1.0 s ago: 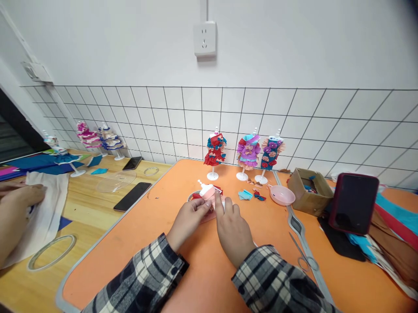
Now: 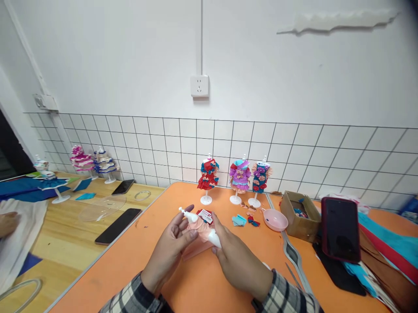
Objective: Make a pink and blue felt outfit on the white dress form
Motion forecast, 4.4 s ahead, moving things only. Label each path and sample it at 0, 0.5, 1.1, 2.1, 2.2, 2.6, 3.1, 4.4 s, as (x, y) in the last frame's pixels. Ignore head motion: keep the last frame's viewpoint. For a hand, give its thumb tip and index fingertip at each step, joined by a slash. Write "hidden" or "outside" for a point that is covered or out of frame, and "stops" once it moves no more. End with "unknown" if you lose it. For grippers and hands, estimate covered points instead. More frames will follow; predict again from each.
white dress form with pink felt top: (201, 228) (204, 230) (203, 236) (215, 256) (219, 262) (225, 274) (238, 284) (227, 214)
left hand: (197, 230)/(192, 206) (198, 232)/(195, 211) (199, 245)/(196, 211) (219, 271)/(216, 218) (222, 277)/(220, 222) (226, 290)/(227, 230) (237, 312)/(229, 251) (229, 215)/(232, 216)
right hand: (219, 250)/(213, 214) (209, 236)/(208, 220) (220, 226)/(206, 228) (231, 235)/(227, 228) (231, 247)/(225, 242) (229, 258)/(229, 257) (242, 274)/(247, 252) (220, 248)/(213, 246)

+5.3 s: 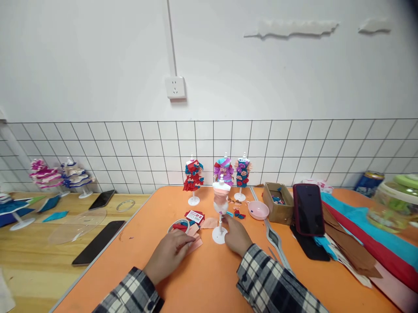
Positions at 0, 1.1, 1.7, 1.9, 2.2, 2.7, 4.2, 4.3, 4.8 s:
light blue felt strip: hidden (226, 303) (214, 260) (219, 253) (219, 258) (222, 257) (226, 254) (224, 256) (214, 252)
small metal scissors: (274, 255) (274, 255) (274, 255) (274, 255) (274, 255) (274, 255) hidden hidden (280, 263)
left hand: (190, 243)/(197, 242) (207, 263)/(228, 267) (220, 263)/(218, 262) (223, 255)/(223, 252) (220, 257)/(219, 253) (220, 255)/(221, 259) (207, 262)/(216, 240) (210, 265)/(217, 253) (207, 261)/(208, 261)
right hand: (230, 234)/(222, 219) (227, 289)/(221, 295) (227, 269)/(223, 253) (230, 258)/(226, 253) (226, 261)/(227, 260) (228, 257)/(231, 255) (261, 237)/(259, 234) (258, 239)/(256, 235) (284, 266)/(284, 260)

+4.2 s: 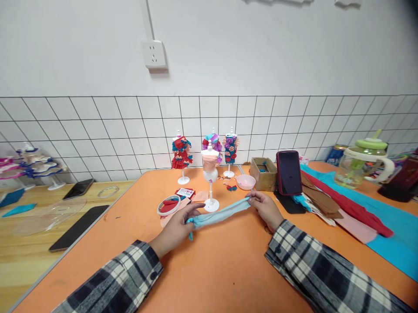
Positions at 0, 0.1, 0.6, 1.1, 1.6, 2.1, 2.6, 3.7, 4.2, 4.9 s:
light blue felt strip: (216, 217) (214, 219) (204, 215) (196, 214) (202, 222) (208, 227) (211, 239) (208, 250) (209, 257) (210, 263)
small metal scissors: hidden hidden (264, 219) (257, 227) (234, 228) (228, 254) (227, 260) (228, 263) stops
left hand: (197, 225)/(206, 207) (200, 226)/(206, 217) (197, 222)/(199, 224) (201, 225)/(201, 218) (205, 229)/(202, 222) (212, 239)/(211, 224) (219, 250)/(216, 225) (214, 255)/(217, 241) (213, 249)/(215, 246) (217, 252)/(214, 258)
right hand: (247, 199)/(246, 198) (245, 201)/(243, 200) (268, 221)/(267, 217) (265, 224)/(262, 227) (239, 237)/(234, 231) (229, 267)/(226, 266) (224, 278)/(226, 277) (236, 282)/(224, 285) (236, 278)/(228, 284) (235, 277)/(224, 285)

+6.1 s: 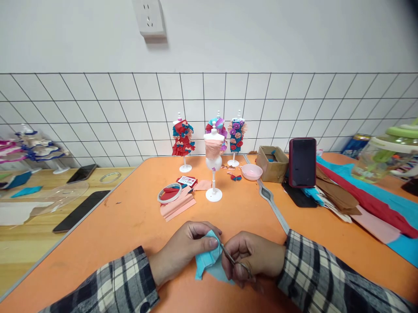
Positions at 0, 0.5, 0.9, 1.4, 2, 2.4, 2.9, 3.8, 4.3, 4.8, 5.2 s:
light blue felt strip: (210, 257) (210, 260) (211, 263) (210, 265) (216, 270) (209, 239) (209, 236) (225, 202) stops
light blue felt offcut: hidden hidden hidden hidden hidden (192, 246) (182, 245) (153, 277) (170, 243) (169, 209) (167, 211)
small metal scissors: (233, 260) (233, 260) (233, 263) (232, 261) (232, 249) (245, 215) (238, 219) stops
folded pink felt pieces: (178, 207) (178, 207) (178, 207) (178, 207) (178, 207) (178, 207) (178, 207) (172, 208) (173, 204) (170, 202) (166, 205)
left hand: (219, 244)/(218, 249) (220, 248)/(218, 256) (222, 252)/(220, 258) (225, 256)/(220, 259) (227, 258)/(223, 262) (209, 221)/(211, 215) (194, 232)/(200, 221) (160, 262)/(166, 253) (163, 240)/(170, 230) (161, 211)/(160, 215) (162, 207)/(163, 204)
right hand: (236, 277)/(226, 278) (238, 277)/(225, 279) (237, 280)/(229, 282) (235, 272)/(223, 283) (238, 259)/(224, 264) (245, 222)/(246, 217) (225, 247)/(214, 232) (181, 202)/(175, 200) (180, 199)/(178, 196) (178, 203)/(175, 200) (178, 204)/(176, 209)

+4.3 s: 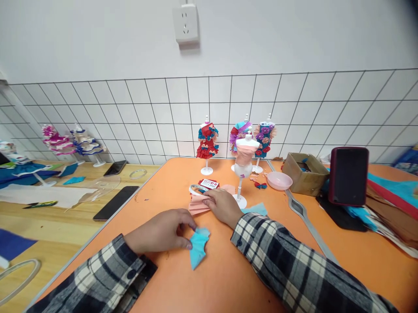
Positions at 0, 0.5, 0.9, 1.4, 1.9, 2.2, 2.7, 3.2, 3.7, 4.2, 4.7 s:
light blue felt strip: (256, 210) (256, 210) (256, 210) (256, 210) (256, 210) (256, 210) (252, 212) (249, 222) (249, 214) (252, 237) (244, 233)
light blue felt offcut: (199, 247) (194, 210) (193, 212) (191, 213) (188, 212) stops
left hand: (192, 242)/(197, 232) (187, 212)/(185, 215) (187, 207)/(188, 204) (183, 209)/(192, 199) unknown
right hand: (205, 201)/(203, 198) (203, 205)/(200, 202) (203, 206)/(200, 211) (202, 208)/(199, 210) (183, 245)/(172, 228) (244, 234)/(238, 234) (265, 222)/(257, 212) (261, 225)/(255, 209) (268, 212)/(270, 213) (266, 225)/(265, 221) (256, 252)/(250, 242)

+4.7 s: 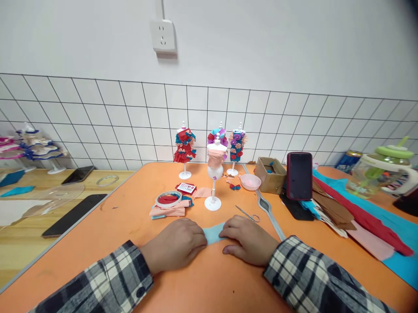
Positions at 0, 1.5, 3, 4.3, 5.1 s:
light blue felt strip: (214, 234) (211, 238) (208, 241) (215, 237) (219, 227)
left hand: (205, 247)/(206, 251) (196, 242)/(201, 235) (192, 244)/(189, 241) (215, 280)/(217, 240) (227, 270)/(223, 242)
right hand: (225, 252)/(220, 242) (223, 236)/(230, 238) (224, 237)/(231, 239) (236, 234)/(236, 238) (239, 237)/(239, 231)

